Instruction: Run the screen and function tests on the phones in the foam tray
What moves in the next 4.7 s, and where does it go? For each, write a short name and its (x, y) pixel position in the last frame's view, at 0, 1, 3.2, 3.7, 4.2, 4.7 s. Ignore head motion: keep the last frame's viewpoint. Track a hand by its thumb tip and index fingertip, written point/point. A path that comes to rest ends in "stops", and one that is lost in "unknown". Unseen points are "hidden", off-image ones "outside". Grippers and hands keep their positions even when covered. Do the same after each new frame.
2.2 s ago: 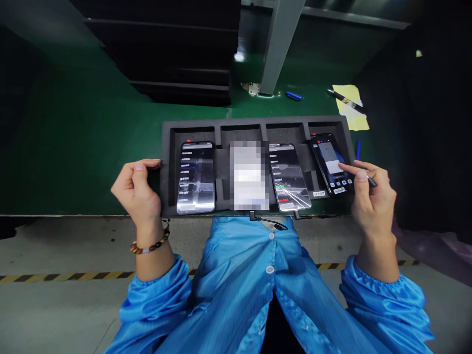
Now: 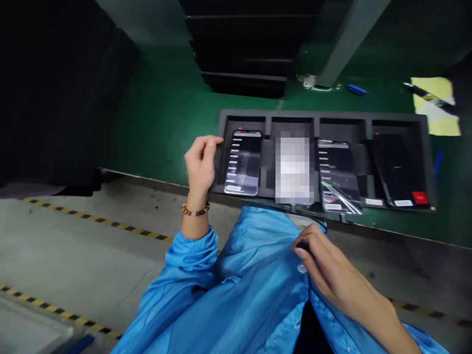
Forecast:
blue stylus pen: (437, 162) hidden hidden (452, 172) (445, 152) (445, 152)
short black adapter cable: (303, 246) (242, 204) (251, 205) stops
left hand: (211, 139)/(221, 143) (236, 180)/(241, 128) (245, 162)/(238, 133) (232, 150)/(233, 137) (228, 145)/(231, 134) (229, 141)/(233, 132)
right hand: (300, 251)/(299, 254) (239, 214)/(255, 220) unknown

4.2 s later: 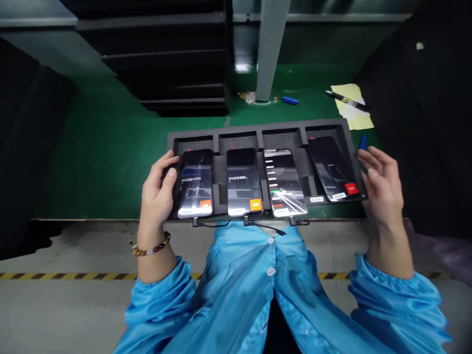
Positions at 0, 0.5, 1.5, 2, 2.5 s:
black foam tray: (262, 169) (264, 170) (255, 177) stops
blue stylus pen: (363, 145) (363, 145) hidden hidden (215, 252)
left hand: (177, 170)/(180, 158) (177, 167)/(181, 157) (164, 170)/(181, 163) (162, 169)/(181, 163) (186, 181)/(198, 174)
right hand: (362, 177)/(367, 152) (360, 186)/(358, 160) unknown

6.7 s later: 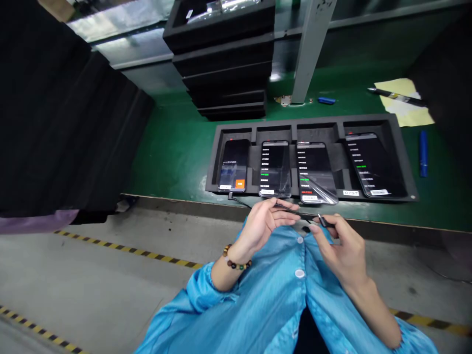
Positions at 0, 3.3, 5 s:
smartphone with wrinkled film: (316, 173) (316, 173) (317, 159)
smartphone: (374, 165) (374, 165) (377, 154)
short black adapter cable: (242, 203) (262, 234) (440, 130)
short black adapter cable: (296, 213) (432, 126) (432, 126)
short black adapter cable: (323, 221) (451, 140) (451, 140)
left hand: (277, 196)/(290, 206) (252, 205)/(250, 214) (193, 158)/(194, 168)
right hand: (312, 225)/(316, 223) (324, 241)/(315, 227) unknown

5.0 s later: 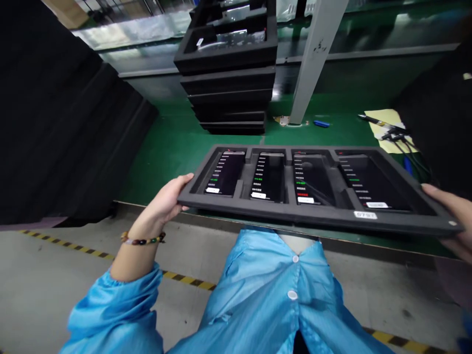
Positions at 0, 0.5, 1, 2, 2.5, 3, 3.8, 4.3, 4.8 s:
smartphone: (226, 173) (230, 177) (230, 187) stops
smartphone with wrinkled film: (313, 180) (304, 187) (305, 180) stops
smartphone: (367, 182) (358, 181) (353, 179) stops
left hand: (193, 171)/(193, 181) (266, 191)/(266, 171) (211, 210)/(220, 204) (214, 204)/(218, 197) (214, 202)/(217, 188) (221, 183)/(223, 168) (224, 185)/(229, 170) (225, 205)/(229, 189) (225, 230)/(231, 215)

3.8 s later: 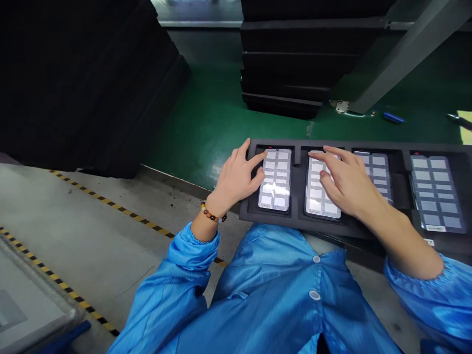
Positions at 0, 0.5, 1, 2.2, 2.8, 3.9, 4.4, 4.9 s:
left hand: (259, 169)/(266, 153) (258, 191)/(265, 174) (255, 217)/(264, 203) (273, 220)/(289, 208) (275, 194)/(292, 182) (273, 163)/(283, 151) (261, 159)/(268, 151) (271, 165)/(278, 155)
right hand: (323, 172)/(310, 157) (322, 205)/(308, 185) (324, 235)/(308, 217) (354, 235)/(341, 212) (352, 206)/(340, 185) (331, 169)/(328, 154) (331, 168)/(325, 153) (332, 174)/(323, 157)

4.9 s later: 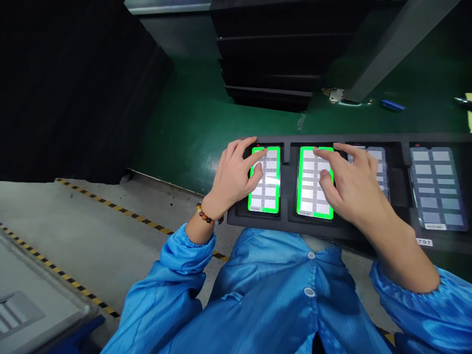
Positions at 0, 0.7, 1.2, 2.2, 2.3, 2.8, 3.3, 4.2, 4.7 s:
left hand: (258, 165)/(266, 153) (256, 204)/(266, 190) (245, 208)/(255, 202) (245, 196)/(256, 188) (244, 196)/(255, 189) (259, 192)/(270, 182) (267, 189)/(279, 179) (247, 182)/(257, 175) (247, 182)/(255, 173)
right hand: (323, 172)/(314, 154) (333, 220)/(315, 199) (349, 228)/(326, 212) (328, 210)/(308, 194) (320, 207)/(300, 191) (347, 202)/(328, 189) (348, 200)/(329, 185) (342, 199)/(322, 186) (322, 186)/(305, 175)

